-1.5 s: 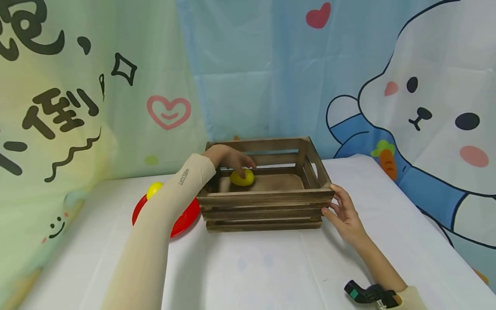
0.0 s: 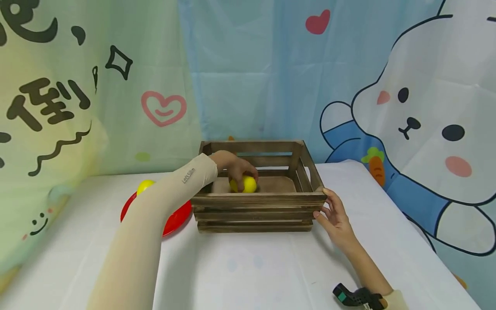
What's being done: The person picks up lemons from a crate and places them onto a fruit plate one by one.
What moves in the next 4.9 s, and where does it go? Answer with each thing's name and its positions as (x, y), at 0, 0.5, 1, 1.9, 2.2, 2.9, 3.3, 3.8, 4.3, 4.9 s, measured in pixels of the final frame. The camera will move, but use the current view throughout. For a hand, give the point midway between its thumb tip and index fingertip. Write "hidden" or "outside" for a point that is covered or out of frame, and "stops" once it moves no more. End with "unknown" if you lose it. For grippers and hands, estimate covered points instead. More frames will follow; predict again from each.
yellow lemon: (244, 184) (249, 171) (252, 160) (221, 132) (208, 130) (165, 158) (150, 179) (141, 200) (145, 208) (143, 208)
left hand: (260, 186) (264, 176) (268, 165) (242, 136) (230, 131) (190, 155) (173, 175) (162, 194) (161, 204) (159, 203)

